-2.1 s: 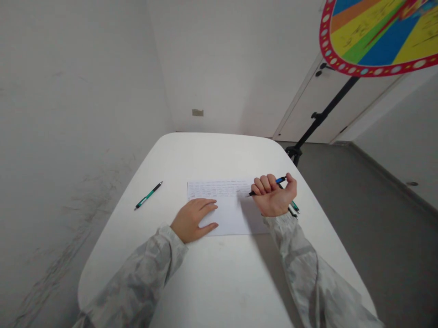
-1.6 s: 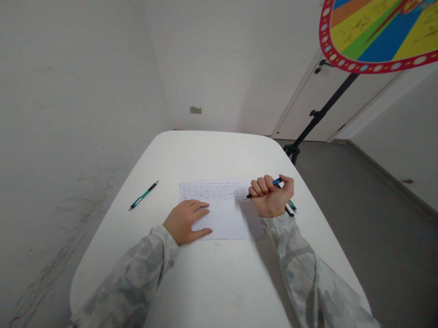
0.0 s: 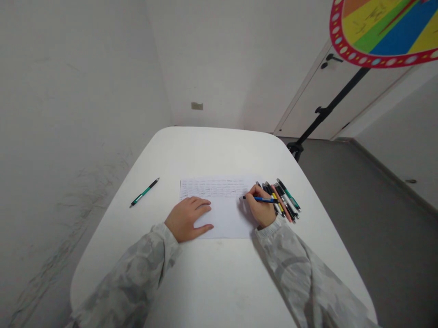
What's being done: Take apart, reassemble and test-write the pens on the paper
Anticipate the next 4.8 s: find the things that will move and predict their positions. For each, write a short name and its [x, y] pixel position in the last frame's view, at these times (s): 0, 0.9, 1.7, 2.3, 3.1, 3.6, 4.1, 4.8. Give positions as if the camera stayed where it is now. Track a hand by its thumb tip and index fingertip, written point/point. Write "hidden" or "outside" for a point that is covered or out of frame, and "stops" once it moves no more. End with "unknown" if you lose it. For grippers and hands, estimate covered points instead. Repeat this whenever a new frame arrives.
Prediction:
blue pen with black grip: [261, 200] [260, 200] [262, 200] [262, 200] [275, 199] [270, 196] [267, 194] [295, 191]
right hand: [245, 194]/[251, 200] [246, 195]/[252, 201] [247, 195]/[253, 201] [249, 194]/[254, 201] [263, 193]/[263, 188] unknown

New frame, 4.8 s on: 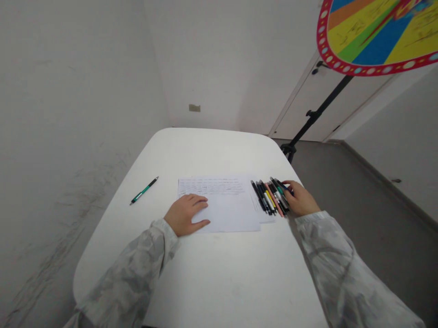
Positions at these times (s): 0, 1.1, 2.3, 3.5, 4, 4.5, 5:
green pen with black grip: [144, 190] [156, 187] [220, 204] [218, 205] [215, 206] [212, 202] [209, 200]
left hand: [209, 221]/[209, 208] [157, 191]/[157, 191] [215, 207]/[213, 203] [213, 207]/[210, 204] [210, 203]/[204, 211] [205, 198]/[202, 208] [204, 196]/[200, 206]
right hand: [282, 188]/[281, 184] [295, 190]/[294, 185] [234, 201]/[234, 210] [234, 200]/[234, 211] [232, 204]/[231, 204] [236, 201]/[236, 198] [233, 205]/[229, 204]

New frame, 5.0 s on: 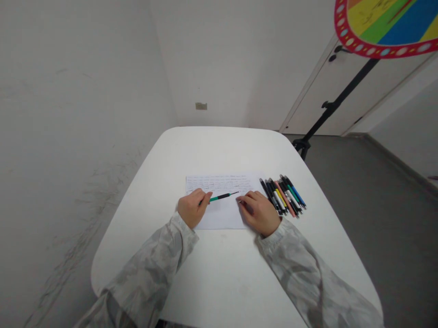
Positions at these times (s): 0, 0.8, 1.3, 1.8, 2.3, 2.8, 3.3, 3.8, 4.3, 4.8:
green pen with black grip: [215, 199] [215, 202] [192, 201] [188, 207] stops
thin ink refill: [234, 193] [237, 200] [240, 195] [228, 206] [222, 207] [209, 204] [208, 205] [209, 208] [211, 210] [218, 201]
left hand: [210, 194]/[207, 205] [212, 198]/[209, 207] [192, 205]/[189, 209] [195, 208]/[190, 216] [211, 214]/[210, 216] [208, 215]/[206, 222] [208, 213]/[204, 220] [174, 198]/[168, 209] [213, 207]/[206, 207] [214, 207]/[211, 205]
right hand: [241, 204]/[236, 202] [244, 198]/[243, 201] [253, 191]/[253, 195] [240, 199]/[241, 204] [233, 202]/[233, 204] [226, 208]/[227, 212] [231, 207]/[230, 207] [269, 199]/[267, 201] [229, 210]/[228, 208] [232, 214]/[231, 213]

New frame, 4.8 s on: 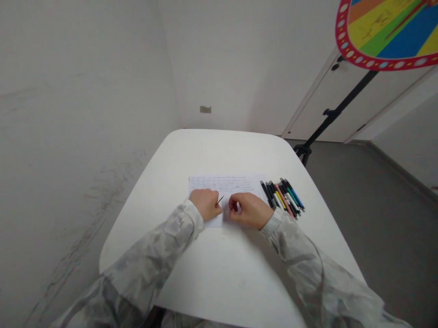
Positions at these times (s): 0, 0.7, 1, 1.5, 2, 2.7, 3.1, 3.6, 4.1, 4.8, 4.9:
green pen with black grip: [196, 198] [196, 198] [196, 198] [196, 198] [196, 198] [198, 204] [201, 199] [215, 206] stops
thin ink refill: [220, 200] [223, 205] [223, 205] [223, 206] [223, 206] [231, 204] [239, 198] [241, 201] [242, 201] [233, 203] [232, 203]
left hand: [216, 205]/[213, 204] [216, 209]/[220, 206] [217, 209]/[221, 207] [217, 209]/[222, 206] [218, 210]/[222, 207] [211, 200]/[208, 198] [205, 201]/[202, 202] [221, 211]/[217, 209] stops
right hand: [233, 213]/[232, 211] [235, 202]/[237, 203] [234, 202]/[236, 202] [234, 202]/[236, 202] [232, 204]/[233, 203] [234, 201]/[235, 201] [244, 195]/[246, 196] [246, 198]/[248, 198] [249, 197]/[251, 197] [232, 206]/[231, 201] [234, 204]/[233, 203]

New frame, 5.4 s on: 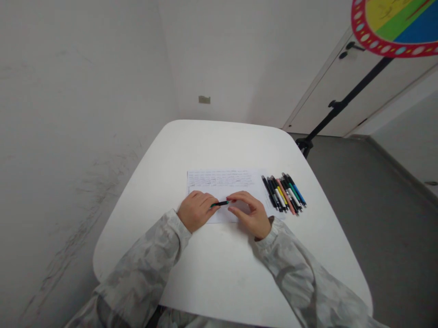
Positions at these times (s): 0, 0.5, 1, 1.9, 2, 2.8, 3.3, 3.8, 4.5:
green pen with black grip: [216, 204] [214, 203] [217, 205] [222, 207] [223, 207] [220, 206] [226, 205] stops
small silver pen tip cone: hidden [240, 196] [233, 202] hidden hidden hidden [240, 205] hidden hidden
left hand: [220, 207]/[217, 204] [217, 204]/[215, 203] [220, 207]/[218, 204] [223, 209]/[220, 206] [223, 209]/[220, 206] [218, 208]/[218, 207] [218, 208]/[224, 203] [218, 209]/[224, 206] [217, 211]/[227, 207]
right hand: [230, 205]/[229, 199] [239, 198]/[238, 197] [232, 205]/[231, 203] [232, 205]/[235, 213] [232, 204]/[236, 214] [231, 208]/[227, 206] [236, 205]/[237, 211] [239, 203]/[243, 215] [237, 203]/[243, 215]

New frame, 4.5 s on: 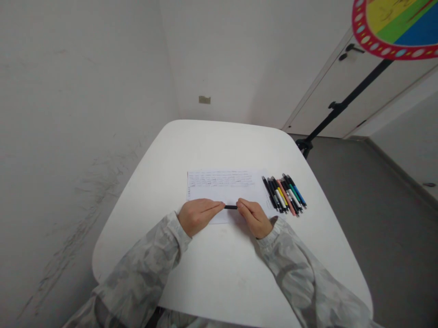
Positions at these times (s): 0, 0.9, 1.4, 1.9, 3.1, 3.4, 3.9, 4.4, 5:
green pen with black grip: [228, 207] [272, 184] [279, 175] [278, 175] [267, 187] stops
left hand: [218, 212]/[227, 207] [220, 219]/[223, 203] [216, 217]/[214, 207] stops
right hand: [237, 203]/[244, 216] [277, 180]/[265, 194] [297, 162]/[284, 182] [297, 163]/[282, 184] [250, 179]/[250, 182] [252, 183]/[259, 190] [249, 184]/[257, 190] [250, 184]/[257, 190] [253, 184]/[258, 190]

